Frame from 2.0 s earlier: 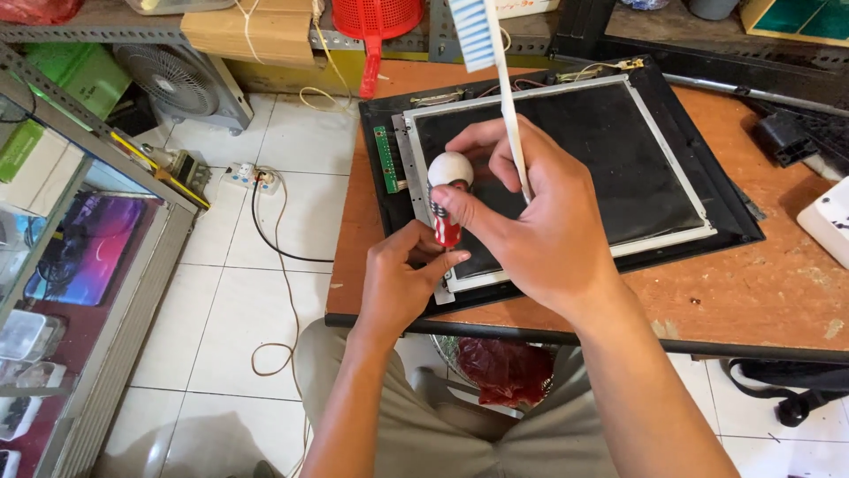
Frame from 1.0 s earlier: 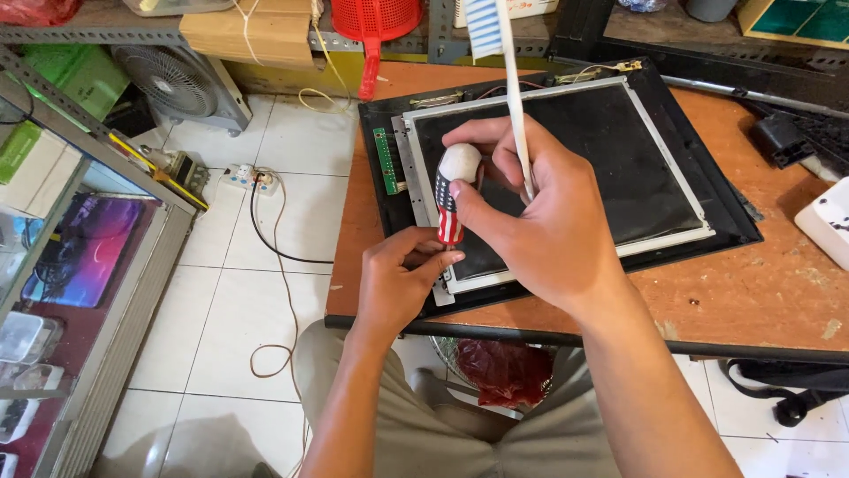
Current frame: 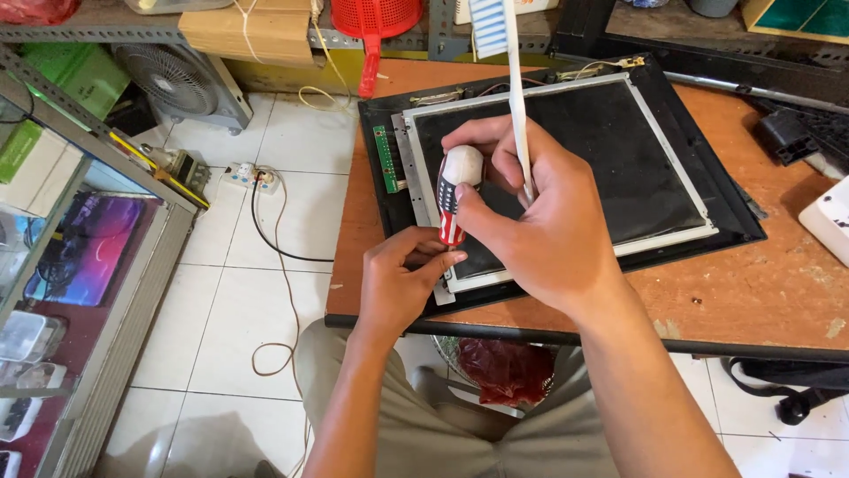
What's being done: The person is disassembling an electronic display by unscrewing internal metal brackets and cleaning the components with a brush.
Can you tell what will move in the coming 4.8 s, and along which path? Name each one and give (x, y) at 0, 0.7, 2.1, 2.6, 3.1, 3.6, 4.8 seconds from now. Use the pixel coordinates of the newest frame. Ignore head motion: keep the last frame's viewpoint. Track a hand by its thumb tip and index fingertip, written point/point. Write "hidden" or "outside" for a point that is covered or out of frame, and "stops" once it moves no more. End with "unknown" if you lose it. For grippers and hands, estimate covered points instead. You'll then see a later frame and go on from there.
flag-patterned screwdriver: (452, 207) (453, 210) (462, 214) (458, 208) (452, 210) (449, 208) (425, 203)
white toothbrush with blue bristles: (516, 86) (500, 94) (512, 87) (534, 80) (527, 86) (493, 87) (479, 88)
left hand: (464, 258)/(447, 244) (466, 256)/(447, 240) (463, 259)/(453, 248) (465, 252)/(446, 242) (464, 253)/(442, 247) (467, 253)/(443, 248) (443, 252)/(449, 239)
right hand: (465, 188)/(515, 193) (448, 189)/(484, 192) (446, 189)/(483, 178) (462, 182)/(532, 190) (461, 187)/(535, 189) (430, 203)/(464, 164) (433, 200)/(445, 170)

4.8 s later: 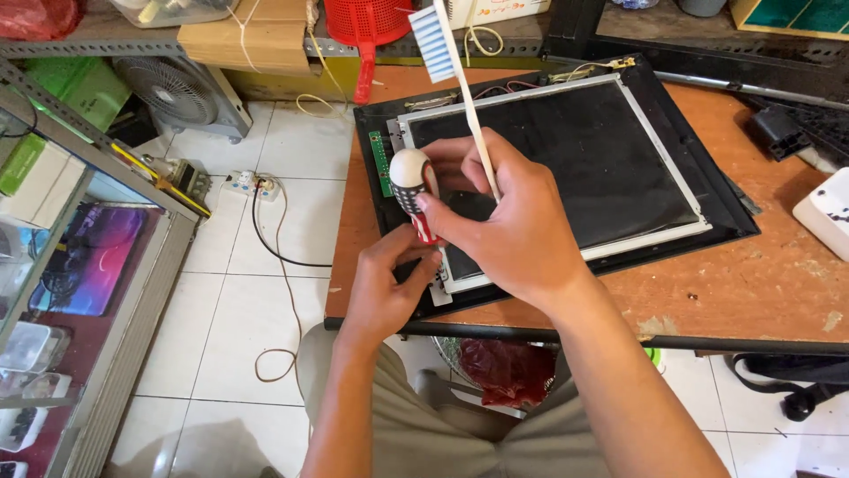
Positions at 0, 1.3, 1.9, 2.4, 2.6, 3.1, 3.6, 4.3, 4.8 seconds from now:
flag-patterned screwdriver: (418, 206) (401, 224) (371, 242) (303, 241) (311, 245) (316, 252) stops
white toothbrush with blue bristles: (466, 93) (429, 223) (422, 218) (396, 236) (397, 233) (395, 242) (382, 251) (398, 234) (393, 234)
left hand: (437, 254)/(443, 240) (438, 252)/(420, 248) (419, 246)/(409, 227) (350, 231)/(337, 215) (356, 233)/(349, 221) (362, 246)/(355, 233) (361, 257)/(356, 248) (365, 248)/(358, 235) (365, 247)/(359, 234)
right hand: (424, 202)/(435, 173) (446, 275)/(455, 267) (443, 281)/(453, 268) (443, 274)/(436, 267) (447, 275)/(437, 267) (447, 278)/(442, 269) (446, 282)/(426, 262) (438, 277)/(439, 264) (442, 281)/(435, 266)

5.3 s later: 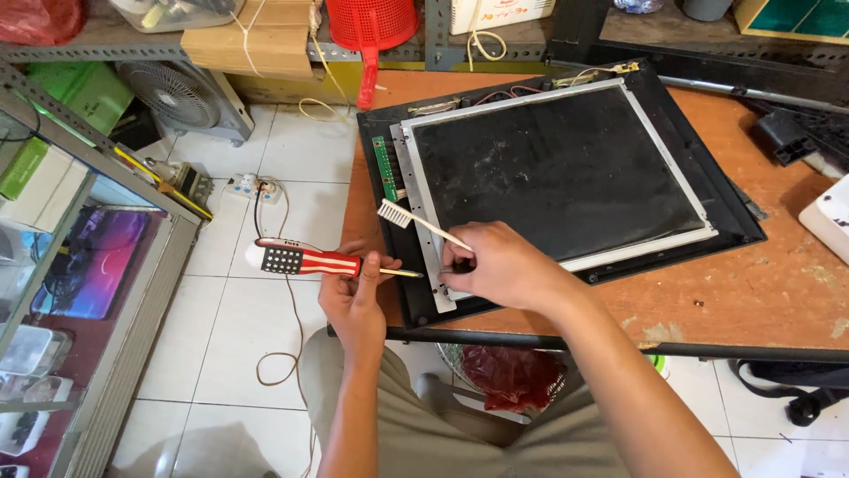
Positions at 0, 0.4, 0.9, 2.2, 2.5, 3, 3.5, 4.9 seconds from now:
flag-patterned screwdriver: (322, 263) (322, 262) (324, 263) (349, 256) (356, 253) (391, 236) (438, 213) (440, 222)
white toothbrush with blue bristles: (424, 224) (391, 252) (388, 259) (446, 215) (447, 212) (476, 185) (522, 145) (507, 122)
left hand: (370, 256)/(363, 242) (370, 255)/(363, 241) (363, 268)/(354, 256) (416, 258)/(402, 242) (416, 259)/(405, 243) (449, 258)/(428, 241) (454, 258)/(436, 248) (457, 258)/(457, 240)
right hand: (452, 278)/(465, 271) (443, 283)/(438, 273) (447, 283)/(439, 283) (456, 269)/(469, 268) (457, 270)/(480, 269) (456, 255)/(487, 257) (433, 215)/(514, 217) (453, 229)/(505, 213)

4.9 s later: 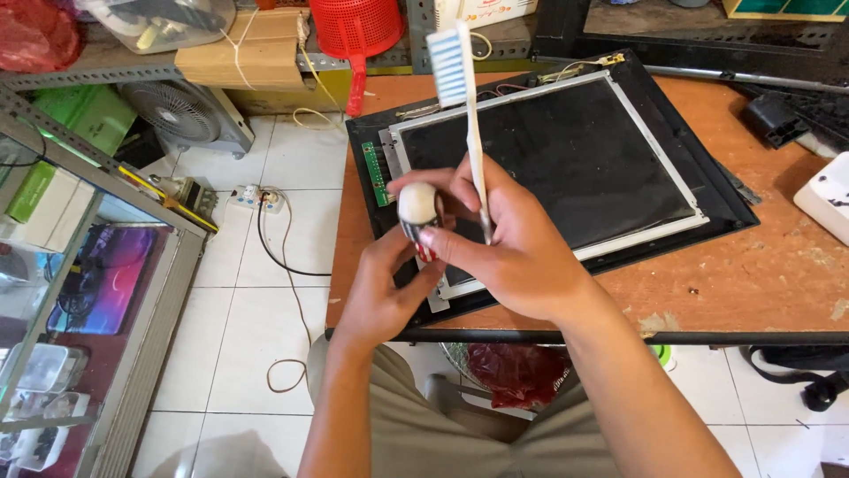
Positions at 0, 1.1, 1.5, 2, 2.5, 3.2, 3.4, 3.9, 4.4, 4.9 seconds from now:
flag-patterned screwdriver: (421, 226) (417, 220) (410, 224) (397, 232) (413, 229) (394, 226) (390, 227) (389, 230) (320, 291) (323, 296)
white toothbrush with blue bristles: (474, 126) (485, 125) (463, 133) (460, 138) (476, 142) (433, 224) (427, 225) (397, 218) (388, 235) (379, 251)
left hand: (443, 259)/(442, 242) (443, 249)/(412, 222) (435, 253)/(427, 209) (431, 258)/(419, 254) (433, 262)/(430, 250) (431, 240)/(399, 219) (431, 240)/(399, 225) (439, 223)/(386, 219) (360, 225)/(337, 261) (359, 237)/(339, 268)
right hand: (429, 232)/(477, 215) (409, 232)/(471, 213) (401, 243)/(422, 195) (406, 242)/(469, 221) (429, 238)/(472, 226) (446, 286)/(464, 272) (441, 287)/(456, 278) (440, 281)/(439, 266) (441, 276)/(434, 271) (434, 277)/(428, 274)

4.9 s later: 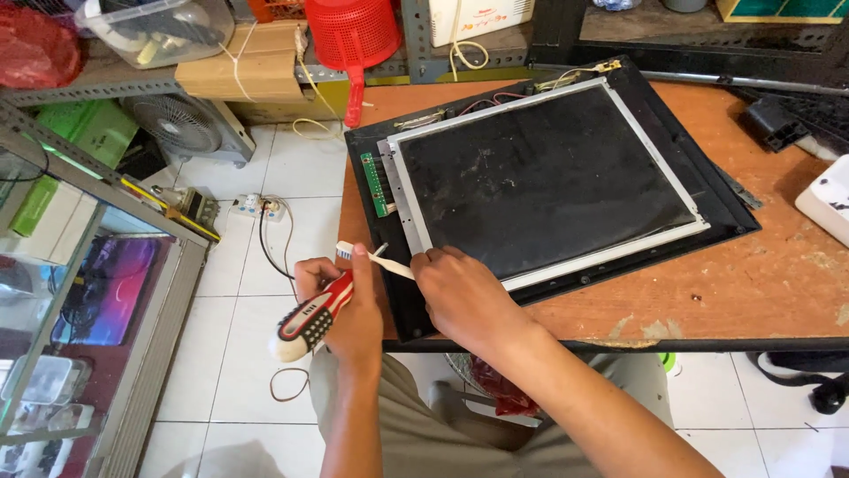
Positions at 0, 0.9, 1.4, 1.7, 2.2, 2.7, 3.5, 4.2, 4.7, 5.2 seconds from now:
flag-patterned screwdriver: (322, 308) (324, 326) (325, 324) (324, 328) (327, 326) (326, 328) (359, 289) (354, 280) (365, 276) (372, 271)
white toothbrush with blue bristles: (378, 260) (377, 269) (402, 238) (688, 143) (681, 166) (675, 189) (501, 248) (499, 249) stops
left hand: (357, 247)/(337, 279) (349, 263)/(342, 293) (348, 265)/(341, 293) (349, 268)/(341, 299) (353, 267)/(343, 299) (355, 274)/(351, 309) (405, 253)/(397, 286) (397, 246)/(394, 279) (408, 243)/(400, 281) (411, 242)/(408, 277)
right hand: (434, 286)/(428, 282) (436, 301)/(427, 286) (445, 288)/(448, 280) (631, 210)/(639, 205) outside (634, 222)/(655, 258) (498, 277)/(524, 301) stops

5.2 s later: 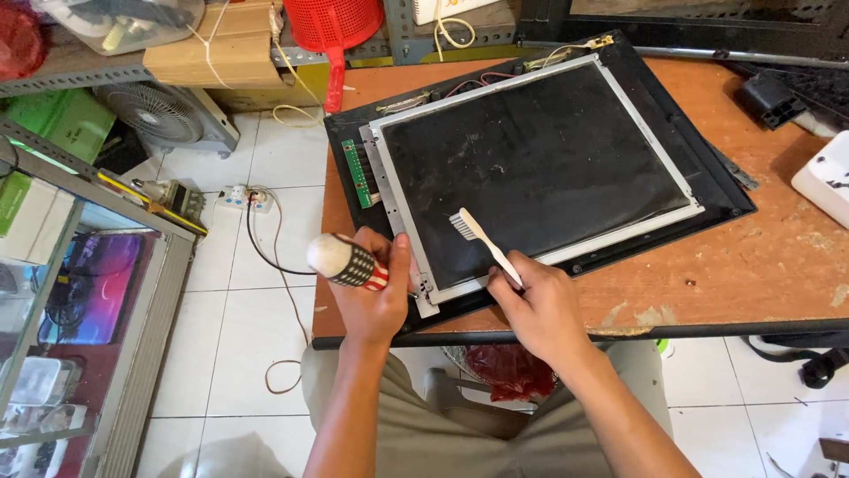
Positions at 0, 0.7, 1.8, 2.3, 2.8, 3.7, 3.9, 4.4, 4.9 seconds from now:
flag-patterned screwdriver: (358, 267) (401, 226) (410, 225) (395, 249) stops
white toothbrush with blue bristles: (488, 244) (548, 251) stops
left hand: (398, 236)/(397, 273) (438, 228)/(429, 229) (412, 272)/(401, 298) (417, 273)/(411, 264) (411, 286)/(411, 273) (421, 274)/(393, 271) (422, 279)/(421, 248) (413, 283)/(409, 268) (426, 276)/(390, 259)
right hand: (496, 271)/(518, 298) (408, 279)/(437, 156) (363, 223)/(381, 161) (401, 240)/(356, 207) (363, 280)/(378, 224) (383, 249)/(374, 215) (405, 230)/(370, 210) (375, 272)/(370, 216) (381, 259)/(377, 199)

